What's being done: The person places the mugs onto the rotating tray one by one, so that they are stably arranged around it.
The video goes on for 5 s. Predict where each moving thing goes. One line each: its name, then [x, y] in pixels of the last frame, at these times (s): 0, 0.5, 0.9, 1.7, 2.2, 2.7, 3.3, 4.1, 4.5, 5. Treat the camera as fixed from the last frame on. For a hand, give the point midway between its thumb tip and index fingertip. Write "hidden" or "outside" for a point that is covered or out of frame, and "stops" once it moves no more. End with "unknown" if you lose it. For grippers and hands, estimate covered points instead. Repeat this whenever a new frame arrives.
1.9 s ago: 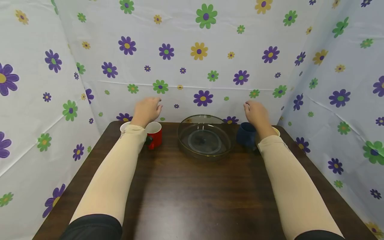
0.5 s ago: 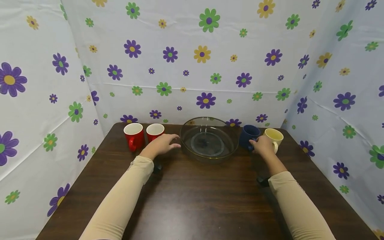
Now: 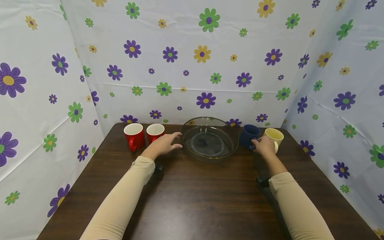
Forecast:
dark blue mug: [249, 136] [249, 134] [249, 131] [248, 127] [249, 125] [250, 123] [251, 122] [251, 120] stops
right hand: [255, 144] [256, 141] [258, 137] [258, 134] [258, 132] [260, 130] [261, 128] [263, 124] stops

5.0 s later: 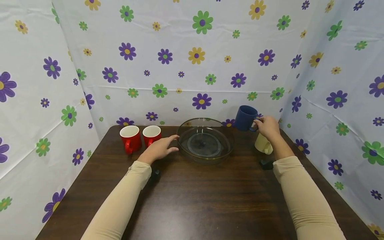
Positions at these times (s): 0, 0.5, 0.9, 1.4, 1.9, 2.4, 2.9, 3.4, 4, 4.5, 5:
dark blue mug: [245, 117] [243, 117] [241, 116] [237, 116] [235, 117] [231, 117] [228, 114] [225, 114] [220, 114] [217, 112] [214, 112]
right hand: [256, 122] [254, 121] [252, 120] [250, 120] [248, 119] [245, 119] [242, 115] [239, 114] [234, 113] [230, 112] [228, 111]

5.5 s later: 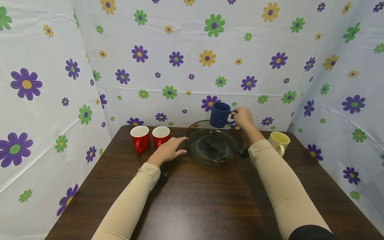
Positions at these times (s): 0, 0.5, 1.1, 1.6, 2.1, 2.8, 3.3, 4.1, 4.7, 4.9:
dark blue mug: [220, 115] [215, 116] [211, 120] [208, 124] stops
right hand: [234, 114] [228, 116] [224, 119] [220, 123] [218, 127] [224, 121] [245, 121] [283, 145] [282, 154] [282, 154]

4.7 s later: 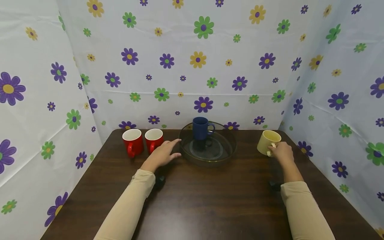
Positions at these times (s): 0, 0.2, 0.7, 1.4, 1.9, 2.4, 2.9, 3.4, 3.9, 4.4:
pale yellow mug: [269, 142] [269, 142] [269, 142] [273, 138] [274, 136] [273, 135] [276, 132] [276, 131] stops
right hand: [274, 152] [273, 151] [277, 148] [283, 144] [284, 143] [284, 141] [287, 138] [288, 138] [288, 137] [288, 135]

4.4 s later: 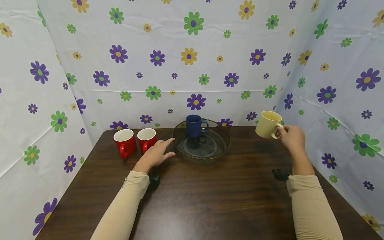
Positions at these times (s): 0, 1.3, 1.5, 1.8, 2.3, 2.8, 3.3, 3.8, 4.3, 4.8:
pale yellow mug: [268, 124] [256, 118] [252, 118] [245, 117] [240, 116] [235, 116] [229, 118] [224, 120] [219, 122] [215, 125]
right hand: [280, 130] [268, 123] [263, 122] [257, 121] [251, 119] [245, 120] [239, 121] [233, 123] [228, 126] [223, 129]

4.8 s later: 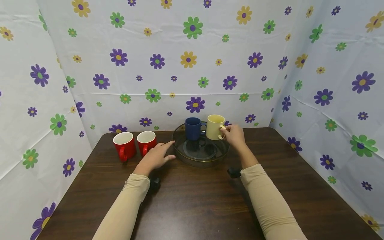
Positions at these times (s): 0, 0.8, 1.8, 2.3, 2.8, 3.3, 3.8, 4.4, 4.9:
pale yellow mug: [215, 127] [208, 134] stops
right hand: [222, 131] [212, 140] [211, 139] [227, 134] stops

